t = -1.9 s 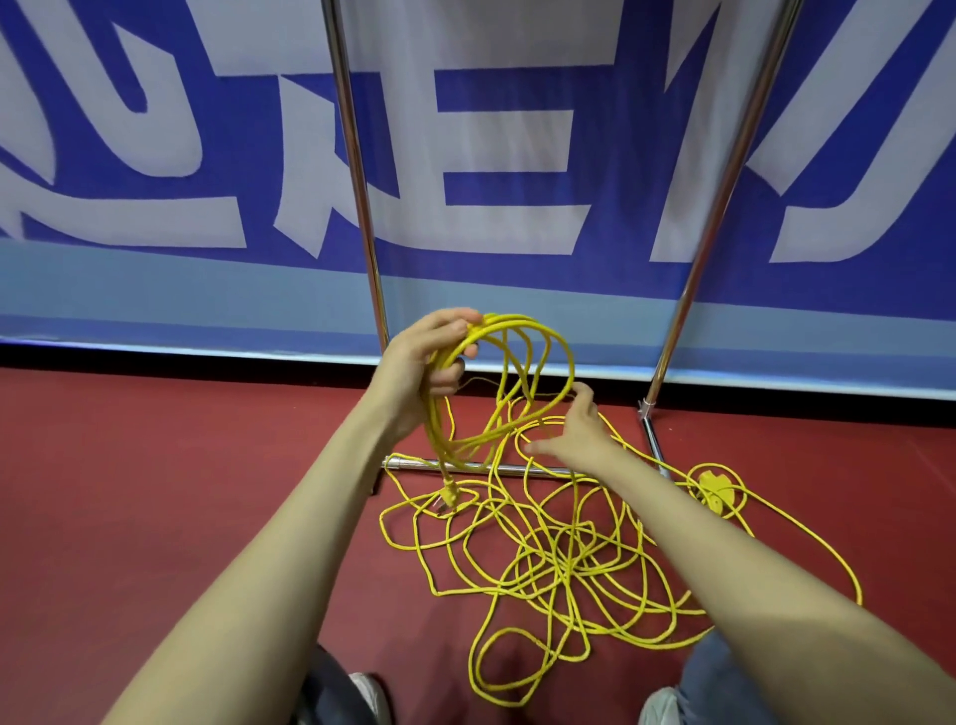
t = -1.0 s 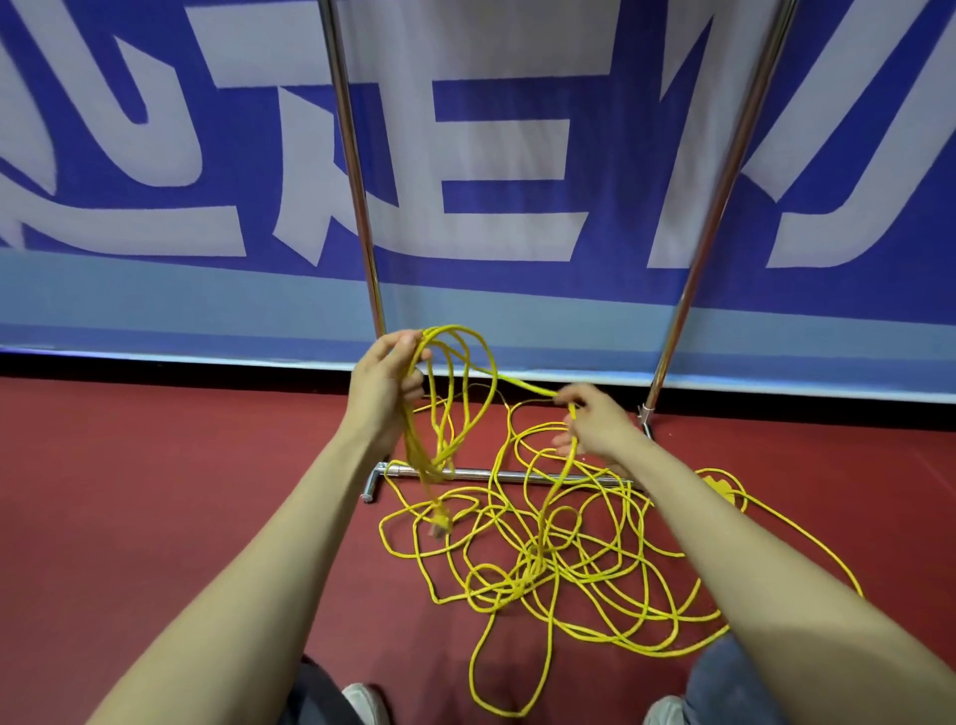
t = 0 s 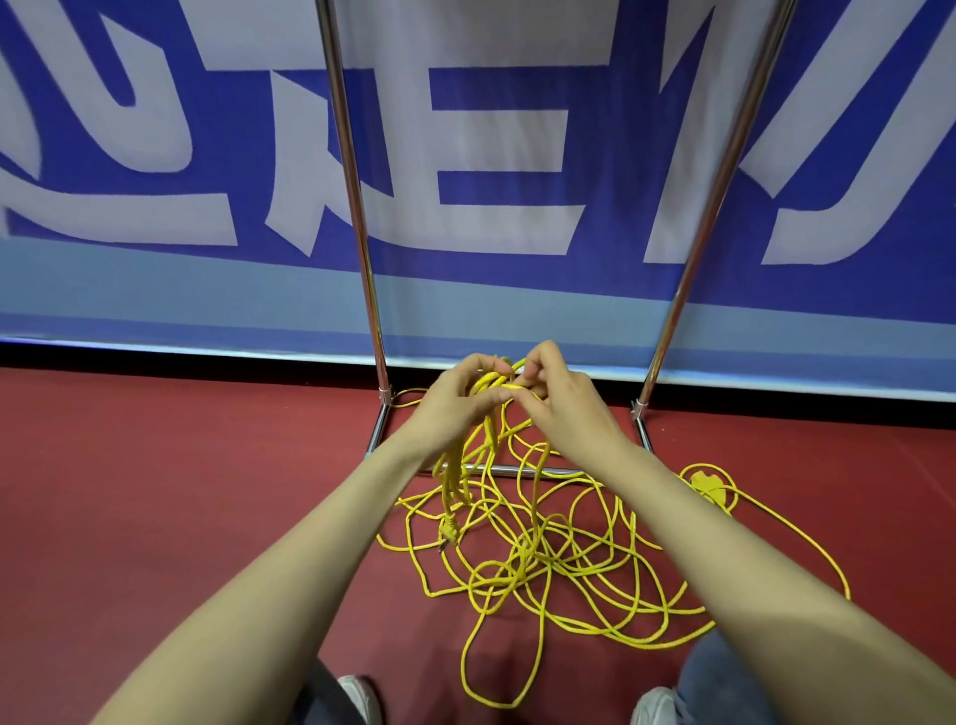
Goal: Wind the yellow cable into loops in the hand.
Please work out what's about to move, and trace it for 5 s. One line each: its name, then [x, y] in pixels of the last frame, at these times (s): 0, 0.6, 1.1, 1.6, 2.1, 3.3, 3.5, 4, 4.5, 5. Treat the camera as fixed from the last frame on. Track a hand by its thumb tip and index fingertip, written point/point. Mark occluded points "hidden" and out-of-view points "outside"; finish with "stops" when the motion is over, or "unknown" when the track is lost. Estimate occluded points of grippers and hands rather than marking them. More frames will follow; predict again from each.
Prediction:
yellow extension cable: [530, 538] [537, 519] [537, 536] [535, 534] [532, 506] [530, 509] [530, 505] [532, 506] [538, 501] [549, 529]
left hand: [509, 389]/[509, 375] [439, 338]/[447, 330] [491, 361]/[495, 371] [514, 416]/[518, 382] [489, 393]/[490, 363] [466, 377]/[465, 364] [468, 367]/[470, 361] [456, 371]/[468, 350] [469, 360]/[485, 360] [424, 344]/[427, 350]
right hand: [512, 389]/[529, 373] [561, 361]/[558, 364] [493, 422]/[483, 416] [503, 400]/[513, 385] [541, 381]/[536, 381] [567, 447]/[563, 420] [531, 462]/[532, 389] [542, 386]/[546, 391] [544, 416]/[545, 416] [548, 433]/[549, 432]

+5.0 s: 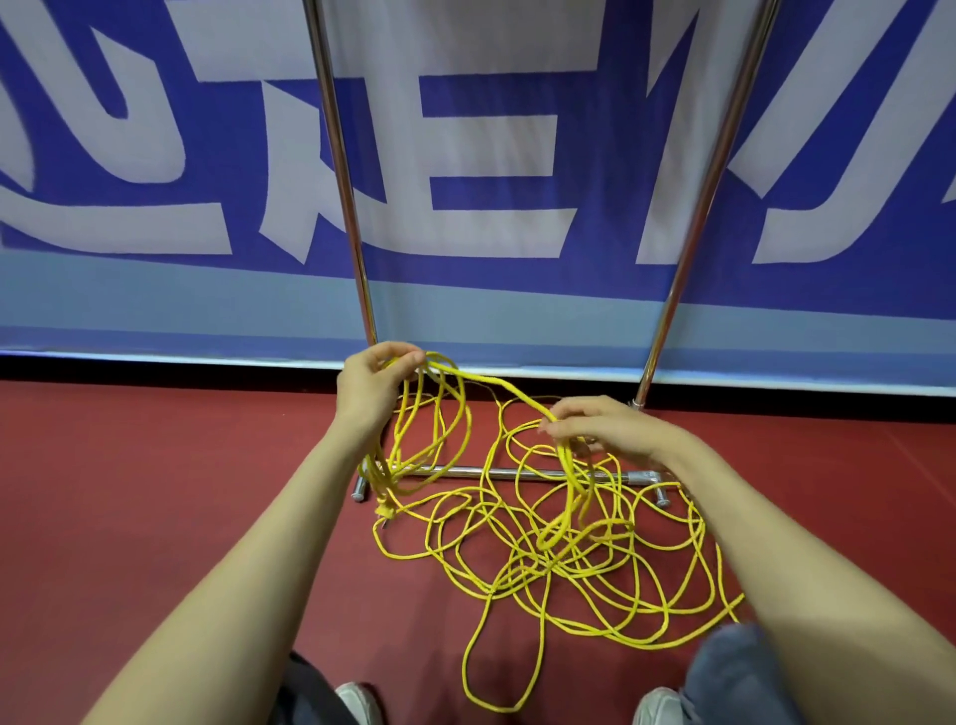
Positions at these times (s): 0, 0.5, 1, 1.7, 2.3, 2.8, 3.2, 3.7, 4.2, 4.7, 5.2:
yellow extension cable: [545, 531] [521, 507] [524, 517] [524, 521] [528, 527] [521, 525] [537, 529] [539, 531] [535, 530] stops
left hand: [418, 350]/[421, 355] [508, 400]/[493, 381] [486, 398]/[479, 395] [416, 377]/[409, 384] [422, 384]/[416, 392] [466, 423]/[460, 423] [512, 460]/[515, 445] [506, 452]/[515, 430] [516, 437]/[495, 401] [518, 417]/[505, 410] [498, 394]/[494, 392]
right hand: [542, 436]/[543, 434] [533, 361]/[523, 375] [569, 391]/[563, 389] [541, 402]/[535, 391] [565, 407]/[561, 416] [597, 385]/[598, 396] [570, 381]/[570, 379] [598, 411]/[596, 397] [521, 386]/[538, 371] [525, 391]/[526, 405] [510, 428]/[519, 407]

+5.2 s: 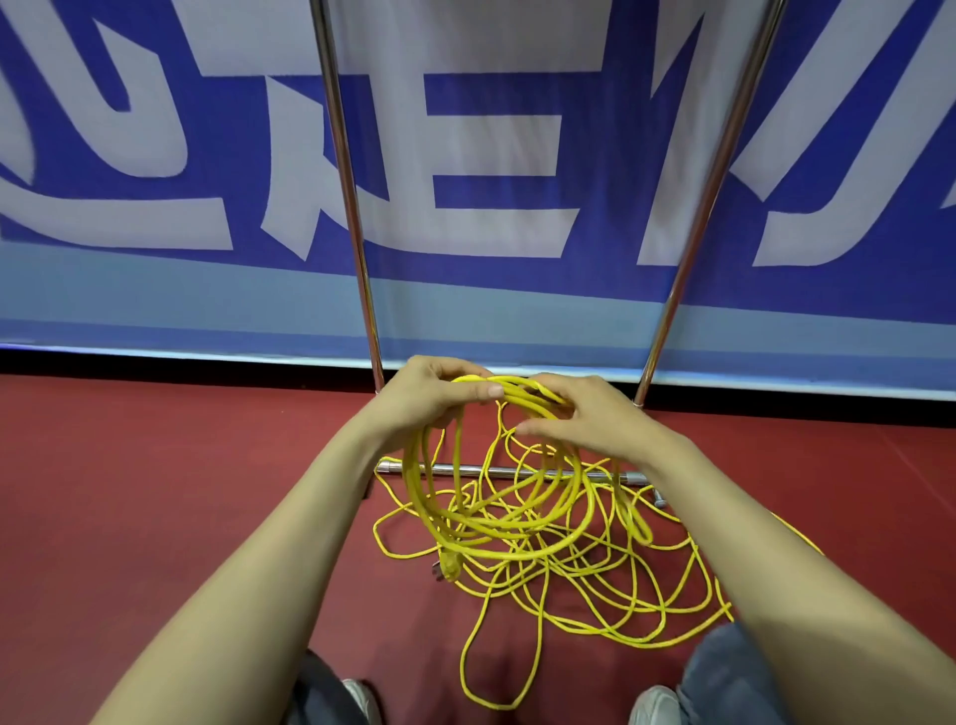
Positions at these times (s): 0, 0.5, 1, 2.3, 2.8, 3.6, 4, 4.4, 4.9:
yellow extension cable: [535, 523] [541, 529] [541, 527] [546, 515] [537, 495] [530, 529] [519, 489] [523, 477] [546, 529]
left hand: [502, 393]/[497, 390] [514, 389]/[491, 403] [527, 457]/[511, 421] [499, 384]/[514, 360] [471, 362]/[481, 366] [445, 369]/[465, 369] [414, 341]/[427, 344] [415, 333]/[428, 338] [522, 433]/[520, 399]
right hand: [513, 427]/[522, 405] [526, 420]/[534, 421] [527, 415]/[525, 415] [555, 425]/[547, 400] [584, 404]/[589, 409] unknown

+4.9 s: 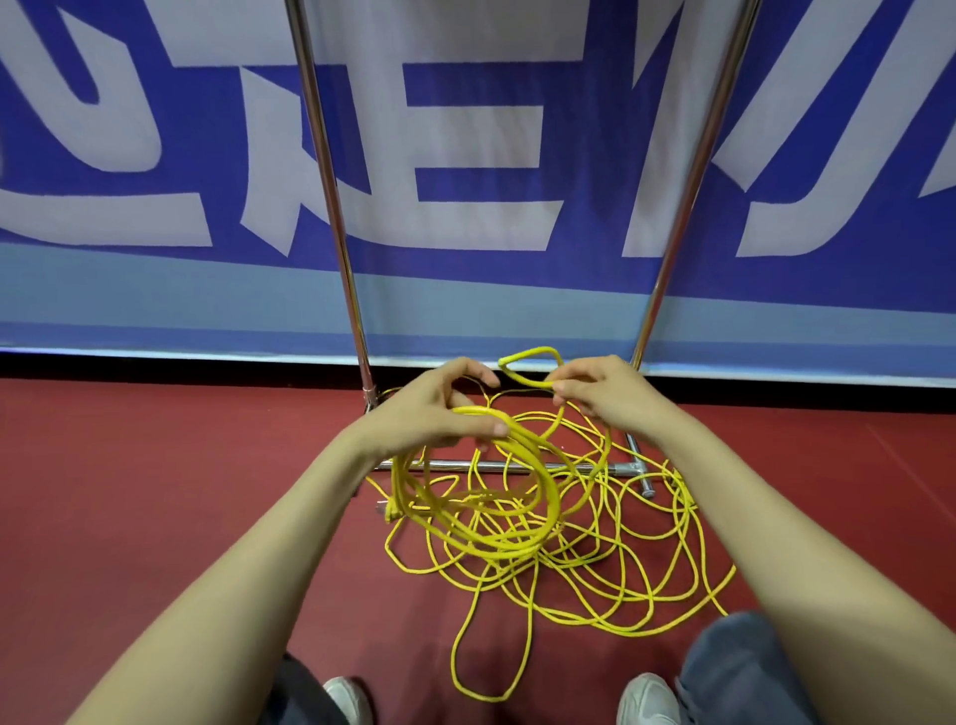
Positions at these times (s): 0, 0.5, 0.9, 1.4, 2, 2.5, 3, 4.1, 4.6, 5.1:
yellow extension cable: [530, 523] [531, 520] [525, 493] [536, 531] [547, 532] [541, 519] [537, 501] [543, 515] [546, 521] [544, 510]
left hand: [505, 427]/[503, 393] [490, 361]/[495, 373] [477, 366]/[452, 326] [527, 434]/[536, 401] [524, 405]/[528, 400] [499, 394]/[498, 393] [465, 384]/[490, 370] [503, 401]/[479, 316] [529, 411]/[516, 348] [493, 399]/[475, 379]
right hand: [558, 384]/[548, 386] [560, 414]/[562, 402] [605, 345]/[603, 355] [533, 392]/[543, 414] [553, 335]/[541, 398] [558, 372]/[572, 417] [567, 372]/[557, 413] [562, 361]/[557, 371] [540, 364]/[554, 413] [588, 375]/[577, 375]

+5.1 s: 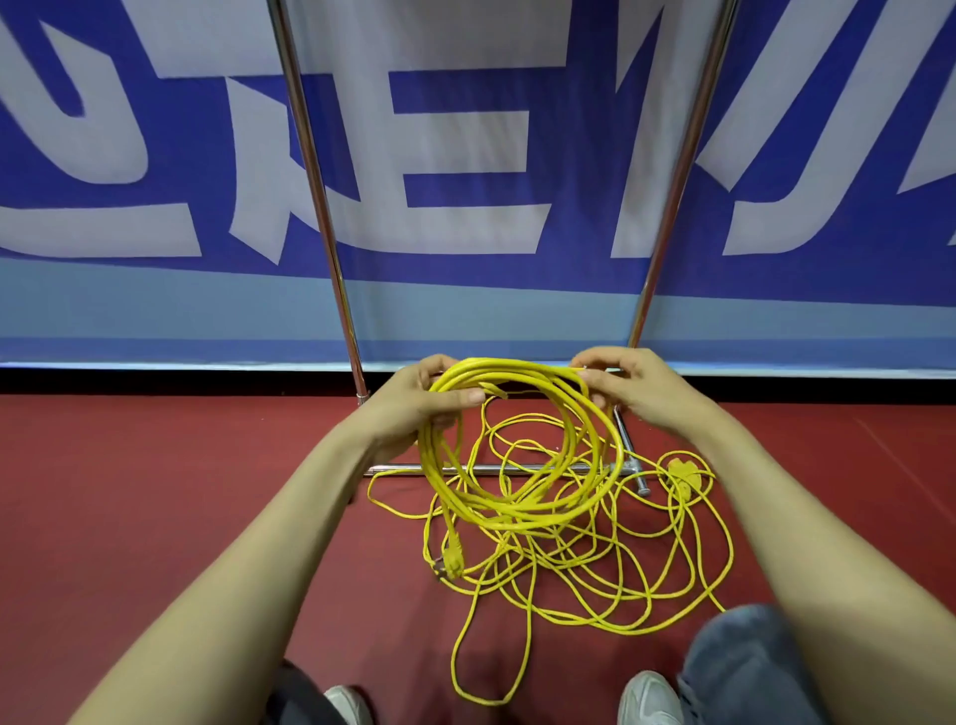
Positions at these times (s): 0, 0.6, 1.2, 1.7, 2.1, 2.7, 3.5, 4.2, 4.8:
yellow extension cable: [538, 511] [540, 526] [548, 537] [542, 531] [539, 526] [532, 531] [542, 530] [509, 495] [494, 489]
left hand: [485, 402]/[466, 383] [509, 423]/[506, 408] [508, 414]/[515, 410] [512, 420]/[498, 402] [504, 412]/[494, 393] [508, 429]/[504, 411] [510, 404]/[497, 393] [456, 391]/[440, 366] [428, 362]/[441, 367]
right hand: [578, 376]/[567, 376] [551, 394]/[541, 396] [524, 443]/[527, 411] [549, 426]/[560, 422] [547, 422]/[552, 413] [554, 383]/[547, 387] [544, 361]/[546, 337] [536, 433]/[563, 443] [556, 386]/[538, 396]

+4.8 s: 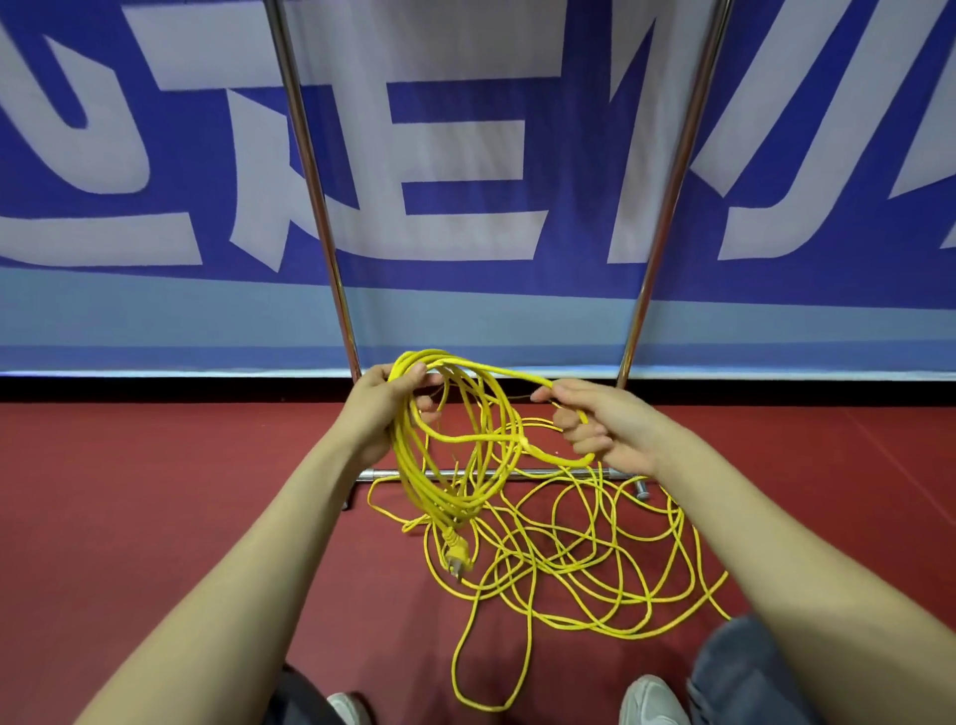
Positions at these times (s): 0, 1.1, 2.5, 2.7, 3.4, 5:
yellow extension cable: [493, 493] [495, 499] [522, 522] [522, 510] [529, 481] [510, 513]
left hand: [427, 367]/[439, 372] [421, 346]/[409, 365] [448, 396]/[461, 380] [462, 407]/[460, 391] [458, 444]/[454, 389] [471, 396]/[453, 376]
right hand: [553, 390]/[536, 400] [493, 464]/[526, 434] [532, 375]/[510, 349] [539, 362]/[520, 337] [580, 342]/[564, 323] [550, 406]/[550, 424]

